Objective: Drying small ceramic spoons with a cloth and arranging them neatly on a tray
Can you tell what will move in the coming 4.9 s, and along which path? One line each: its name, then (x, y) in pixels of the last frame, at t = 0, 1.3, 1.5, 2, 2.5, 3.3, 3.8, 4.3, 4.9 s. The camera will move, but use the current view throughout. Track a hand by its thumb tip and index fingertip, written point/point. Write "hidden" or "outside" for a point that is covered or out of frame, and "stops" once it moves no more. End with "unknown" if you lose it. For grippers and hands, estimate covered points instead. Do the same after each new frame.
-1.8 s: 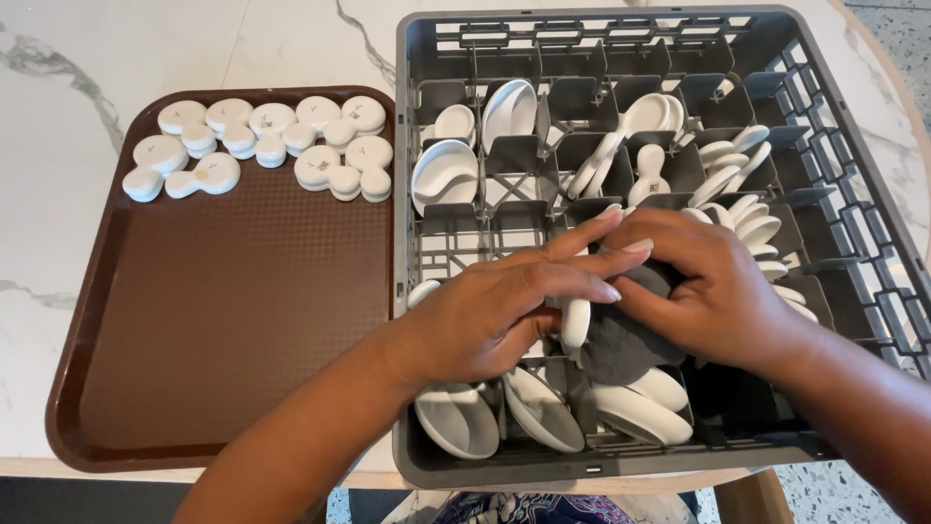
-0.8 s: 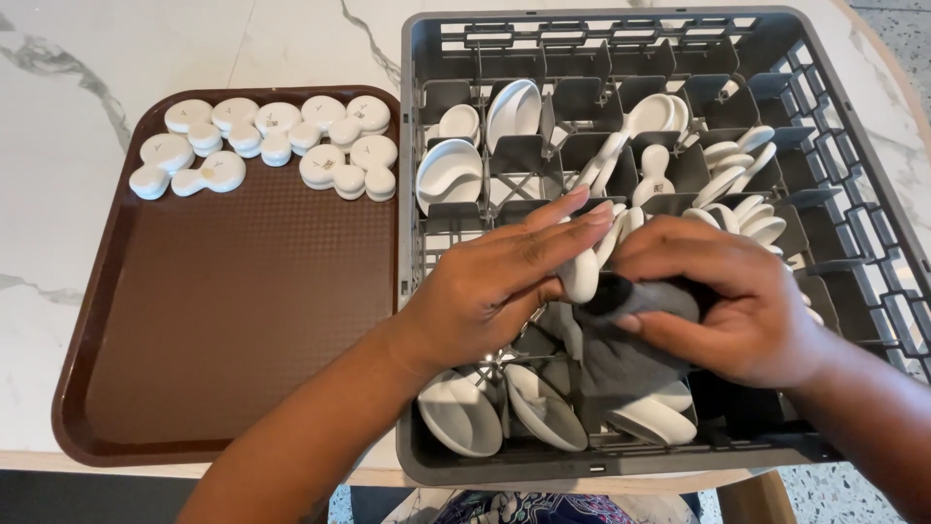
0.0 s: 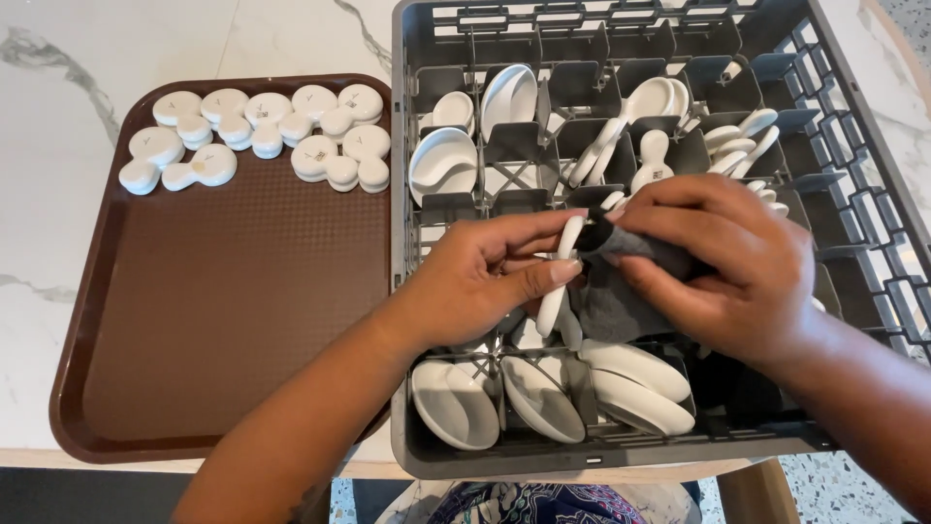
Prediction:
dark grey cloth: (623, 291) (619, 298) (617, 304) (617, 302) (613, 301) (612, 304) (611, 307) (587, 306) (594, 290)
white ceramic spoon: (560, 277) (558, 285) (557, 286) (557, 282) (556, 284) (557, 286) (555, 285) (546, 262) (543, 257)
left hand: (567, 273)/(586, 216) (566, 277)/(585, 231) (565, 281)/(589, 231) (564, 278)/(589, 224) (564, 276)/(586, 225) (564, 281)/(588, 230) (564, 280)/(587, 231) (548, 252)/(575, 201) (546, 244)/(572, 195)
right hand: (622, 253)/(632, 223) (603, 268)/(604, 243) (590, 289)/(592, 257) (590, 286)/(591, 254) (594, 268)/(601, 241) (597, 271)/(603, 239) (592, 282)/(591, 247) (563, 320)/(562, 294) (569, 287)/(575, 258)

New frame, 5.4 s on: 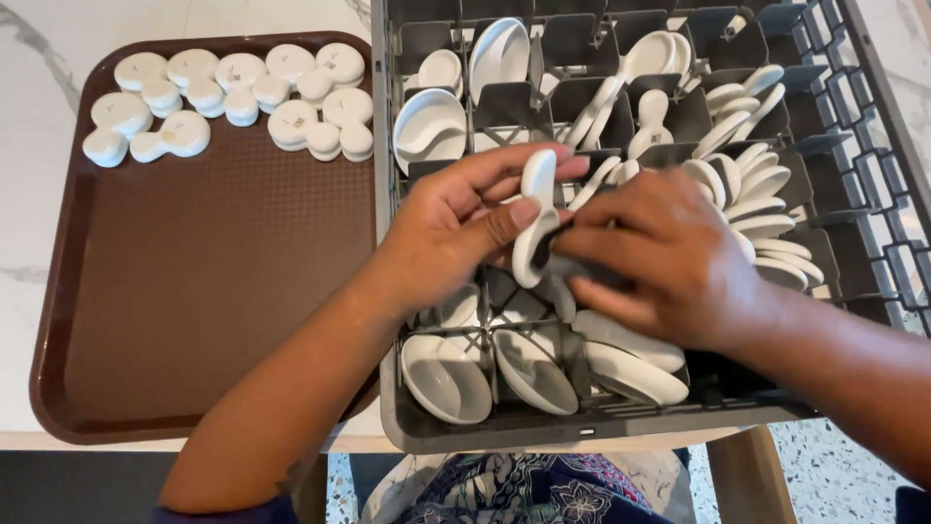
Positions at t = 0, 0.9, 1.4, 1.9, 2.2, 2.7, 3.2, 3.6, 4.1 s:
dark grey cloth: (585, 271) (589, 278) (586, 278) (586, 280) (587, 280) (586, 285) (622, 240) (605, 273) (603, 277)
white ceramic spoon: (534, 218) (540, 206) (539, 207) (542, 209) (542, 208) (541, 210) (538, 201) (556, 225) (552, 225)
left hand: (537, 204)/(566, 147) (538, 220)/(569, 145) (545, 228)/(566, 145) (545, 229)/(566, 149) (545, 226)/(564, 151) (546, 232)/(563, 151) (549, 222)/(558, 137) (556, 244)/(576, 167) (553, 239)/(572, 164)
right hand: (562, 268)/(565, 243) (562, 266)/(560, 253) (557, 258)/(562, 242) (556, 263)/(563, 241) (561, 251)/(561, 239) (556, 271)/(559, 240) (609, 171)/(626, 155) (594, 255)/(594, 226) (589, 252)/(584, 239)

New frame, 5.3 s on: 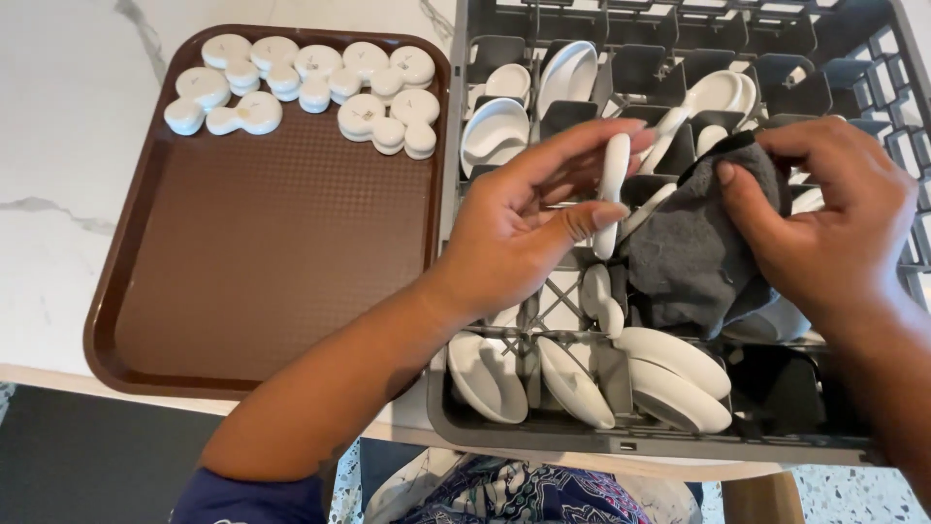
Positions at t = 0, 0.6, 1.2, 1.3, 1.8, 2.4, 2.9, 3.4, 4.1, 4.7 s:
dark grey cloth: (701, 247) (722, 246) (714, 252) (711, 253) (722, 251) (704, 264) (694, 260) (687, 270) (689, 275) (738, 233)
white ceramic spoon: (611, 194) (269, 99) (263, 168) (266, 172) (262, 202) (258, 195) (245, 138) (249, 111) stops
left hand: (621, 217)/(632, 128) (229, 112)/(267, 68) (269, 154)/(286, 88) (266, 147)/(268, 134) (184, 201)/(249, 163) (246, 217)/(236, 193) (223, 164)/(204, 134) (233, 133)/(229, 106) (241, 140)/(202, 105) (541, 306)/(533, 273)
right hand: (731, 156)/(755, 156) (765, 174)/(787, 158) (741, 191)/(763, 170) (737, 190)/(754, 173) (755, 187)/(763, 170) (727, 209)/(739, 198) (716, 200)/(733, 184) (687, 212)/(713, 197) (691, 215)/(716, 202) (779, 169)/(801, 140)

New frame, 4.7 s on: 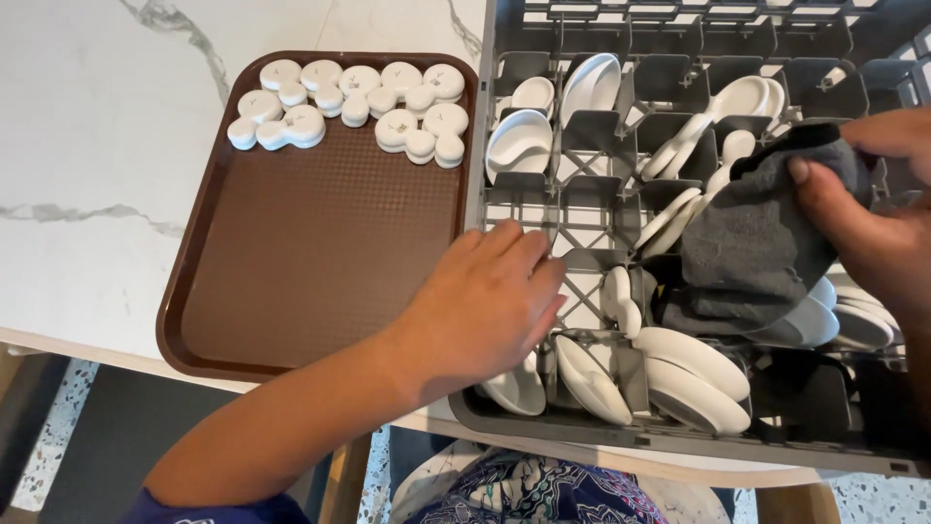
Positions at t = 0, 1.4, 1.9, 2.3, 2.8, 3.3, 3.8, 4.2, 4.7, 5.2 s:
dark grey cloth: (756, 236) (830, 198) (794, 215) (790, 219) (758, 237) (747, 246) (754, 253) (749, 259) (751, 271) (751, 270)
white ceramic spoon: (621, 301) hidden hidden (576, 230) (335, 169) (337, 165) (331, 172) (342, 180) (328, 168) (340, 153)
left hand: (557, 305)/(550, 273) (626, 303)/(638, 314) (620, 321)/(604, 328) (533, 207)/(545, 189) (325, 125)/(327, 121) (326, 133)/(325, 158) (325, 188)/(340, 162) (354, 206)/(325, 157) (321, 163)/(298, 191) (335, 172)/(311, 173)
right hand: (795, 172)/(819, 143) (916, 98)/(880, 120) (873, 123)/(859, 99) (849, 143)/(861, 138) (784, 167)/(801, 145) (767, 184)/(786, 163) (769, 200)/(783, 173) (754, 215)/(770, 182) (756, 228)/(767, 179) (761, 233)/(769, 184)

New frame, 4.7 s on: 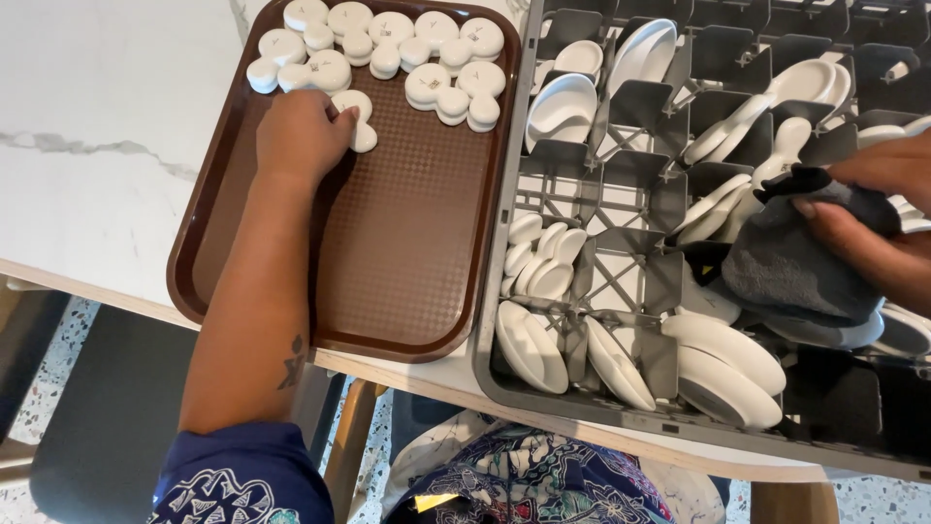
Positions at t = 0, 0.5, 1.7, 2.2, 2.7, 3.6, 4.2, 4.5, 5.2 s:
dark grey cloth: (800, 262) (798, 262) (800, 261) (797, 260) (803, 261) (811, 275) (783, 221) (817, 248) (731, 231)
white ceramic spoon: (355, 118) (368, 103) (362, 100) (367, 103) (377, 102) (370, 131) (546, 105) (727, 185) (690, 210)
left hand: (348, 112)/(322, 140) (362, 124)/(336, 123) (362, 123)/(332, 105) (369, 124)/(341, 118) (390, 118)/(358, 119) (382, 159)/(360, 166) (569, 160)/(576, 152) (708, 138)/(690, 253) (702, 190)/(702, 229)
right hand: (813, 217)/(834, 165) (816, 223)/(832, 172) (812, 220)/(822, 184) (814, 224)/(824, 181) (812, 216)/(819, 188) (798, 220)/(821, 188) (853, 133)/(840, 143) (906, 225)/(909, 160) (690, 249)/(712, 224)

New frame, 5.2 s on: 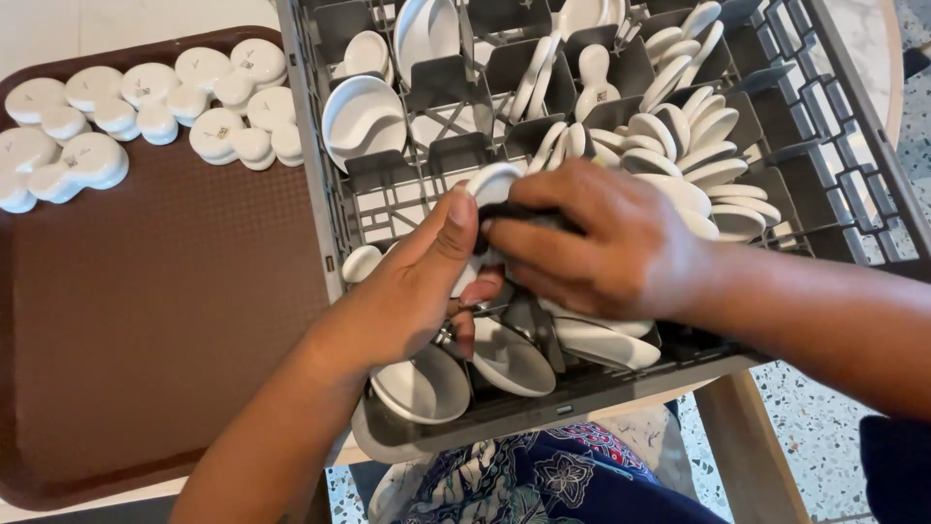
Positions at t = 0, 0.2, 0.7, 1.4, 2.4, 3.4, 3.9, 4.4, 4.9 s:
dark grey cloth: (527, 221) (510, 202) (488, 297) (498, 314) (523, 277) (512, 297) (546, 244) (553, 229) (567, 243)
white ceramic spoon: (484, 211) (474, 228) (479, 219) (477, 224) (478, 227) (484, 217) (479, 225) (470, 222) (485, 207)
left hand: (468, 202)/(517, 215) (460, 206)/(491, 256) (435, 226)/(499, 179) (416, 226)/(492, 176) (426, 244)/(484, 177) (426, 250)/(489, 177) (456, 262)/(518, 223) (507, 264)/(466, 182) (519, 267)/(486, 168)
right hand: (500, 252)/(504, 223) (512, 215)/(508, 185) (485, 315)/(483, 301) (462, 336)/(471, 307) (529, 245)/(509, 214) (508, 266)/(506, 248) (568, 191)/(569, 158) (554, 157)/(540, 118) (532, 184)/(514, 151)

